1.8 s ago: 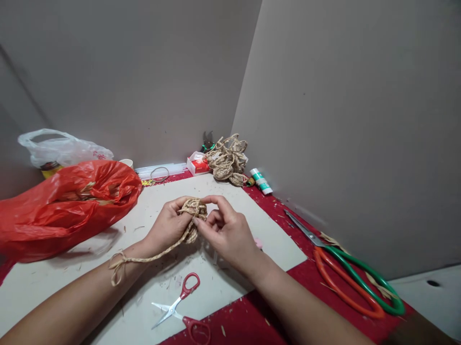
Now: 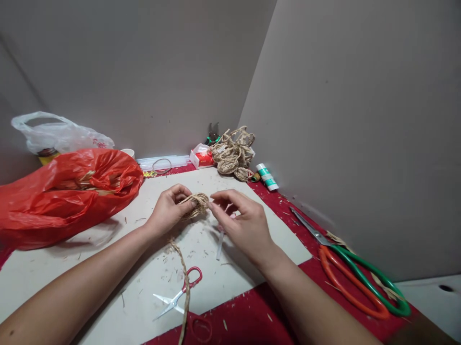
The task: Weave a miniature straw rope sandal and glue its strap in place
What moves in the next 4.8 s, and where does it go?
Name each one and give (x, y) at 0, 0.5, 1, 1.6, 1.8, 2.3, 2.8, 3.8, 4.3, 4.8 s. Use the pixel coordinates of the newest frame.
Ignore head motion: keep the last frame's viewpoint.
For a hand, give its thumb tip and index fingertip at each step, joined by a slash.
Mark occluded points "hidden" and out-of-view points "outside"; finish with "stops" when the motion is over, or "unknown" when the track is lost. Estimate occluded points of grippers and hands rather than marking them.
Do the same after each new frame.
miniature woven straw sandal: (197, 206) (196, 216) (199, 218) (200, 223) (202, 223) (210, 216) (210, 218) stops
left hand: (200, 202)/(191, 198) (203, 206)/(202, 206) (200, 213)/(205, 207) (202, 216)/(204, 202) (202, 217)/(206, 204) (204, 217)/(210, 203) (211, 216)/(210, 203) (207, 216)/(208, 205) (206, 217)/(209, 205) (207, 213)/(208, 204)
right hand: (210, 203)/(209, 205) (208, 208)/(203, 209) (207, 212)/(201, 214) (211, 214)/(204, 217) (211, 214)/(206, 215) (212, 211)/(207, 206) (211, 216)/(208, 211) (209, 215)/(205, 214) (208, 216)/(206, 215) (208, 212)/(207, 214)

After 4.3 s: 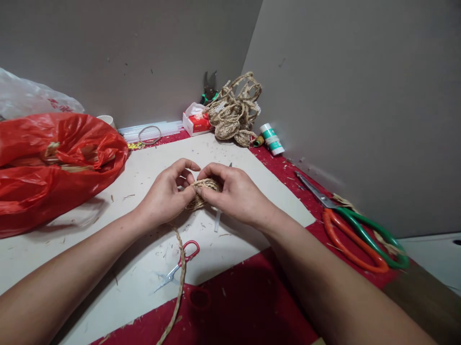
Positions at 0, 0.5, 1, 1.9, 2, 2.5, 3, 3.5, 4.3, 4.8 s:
miniature woven straw sandal: (202, 193) (201, 191) (196, 188) (193, 174) (194, 175) (196, 172) (191, 171) (194, 177) (194, 182) (195, 185)
left hand: (200, 190)/(203, 175) (200, 185)/(202, 174) (193, 182)/(196, 166) (185, 165)/(184, 161) (186, 166)/(186, 162) (191, 170)/(190, 161) (184, 161)/(184, 155) (190, 169)/(189, 162) (186, 168)/(192, 176) (183, 166)/(185, 167)
right hand: (201, 188)/(199, 187) (202, 183)/(200, 185) (199, 180)/(196, 170) (190, 181)/(187, 167) (191, 183)/(189, 166) (190, 183)/(199, 164) (196, 171)/(191, 151) (197, 175)/(194, 149) (193, 179)/(194, 162) (193, 182)/(193, 172)

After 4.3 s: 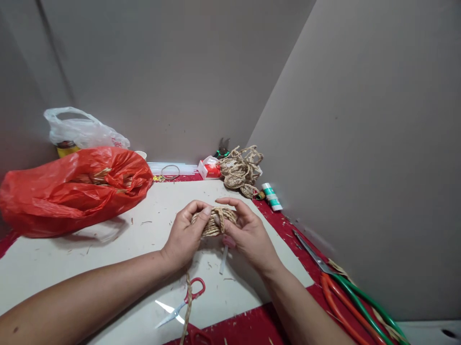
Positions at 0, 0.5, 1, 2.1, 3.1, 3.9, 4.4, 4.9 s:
miniature woven straw sandal: (215, 220) (215, 223) (217, 219) (216, 224) (222, 229) (215, 214) (212, 212) (200, 205)
left hand: (212, 208)/(214, 215) (209, 206)/(209, 207) (212, 221)/(212, 221) (215, 214)/(211, 218) (221, 214)/(236, 229) (216, 203)/(220, 223) (211, 202)/(213, 222) (198, 195)/(206, 214)
right hand: (216, 218)/(217, 205) (214, 220)/(214, 212) (214, 218)/(215, 212) (211, 220)/(215, 216) (225, 223)/(217, 211) (218, 217)/(213, 218) (221, 217)/(216, 218) (239, 242)/(245, 239)

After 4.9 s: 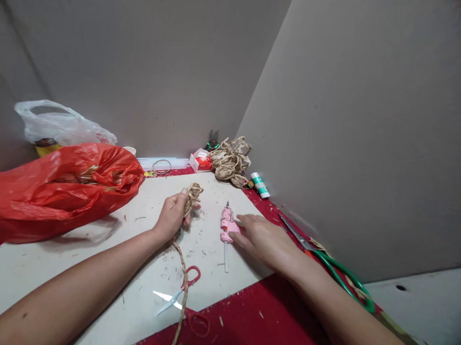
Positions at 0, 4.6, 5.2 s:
miniature woven straw sandal: (192, 198) (201, 209) (202, 211)
left hand: (190, 188)/(198, 206) (201, 201)/(201, 204) (203, 202)/(202, 208)
right hand: (231, 230)/(236, 227) (225, 232)/(218, 225) (226, 232)/(217, 225)

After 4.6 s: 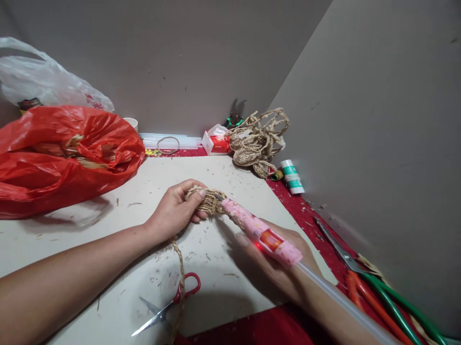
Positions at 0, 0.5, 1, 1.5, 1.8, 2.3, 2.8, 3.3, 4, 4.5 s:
miniature woven straw sandal: (207, 201) (208, 204) (208, 202) (207, 201) (204, 193) (228, 211) (240, 230) (236, 235) stops
pink hot glue gun: (259, 233) (259, 234) (261, 234) (264, 234) (288, 216) (258, 206) stops
left hand: (208, 191)/(208, 195) (210, 192)/(209, 200) (210, 193)/(210, 199) (210, 192)/(209, 197) (203, 182)/(199, 186) (219, 199)/(219, 204) (241, 228)/(244, 228) (247, 233)/(237, 234) (243, 237)/(233, 236) (242, 234)/(231, 231)

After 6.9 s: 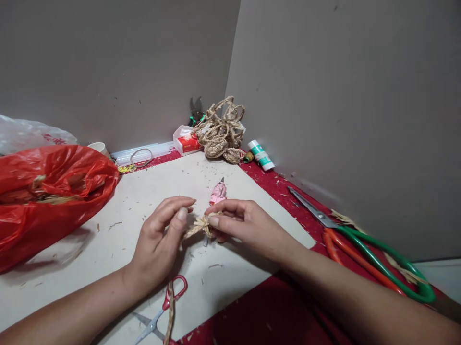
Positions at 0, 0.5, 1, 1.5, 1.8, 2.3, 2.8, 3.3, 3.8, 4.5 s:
miniature woven straw sandal: (200, 226) (207, 224) (203, 219) (195, 218) (191, 216) (194, 219) (194, 218) (195, 219) (202, 221) (197, 233)
left hand: (188, 214)/(198, 206) (200, 230)/(216, 217) (199, 218)/(208, 211) (191, 209)/(195, 204) (188, 205)/(193, 202) (191, 209)/(196, 205) (191, 210)/(195, 204) (190, 210)/(198, 205) (184, 207)/(197, 208) (182, 205)/(221, 234)
right hand: (204, 221)/(205, 220) (206, 215)/(208, 221) (207, 207)/(206, 220) (209, 202)/(206, 209) (212, 208)/(213, 198) (208, 223)/(205, 208) (209, 220)/(204, 211) (215, 201)/(209, 198) (219, 199)/(211, 207) (212, 207)/(204, 214)

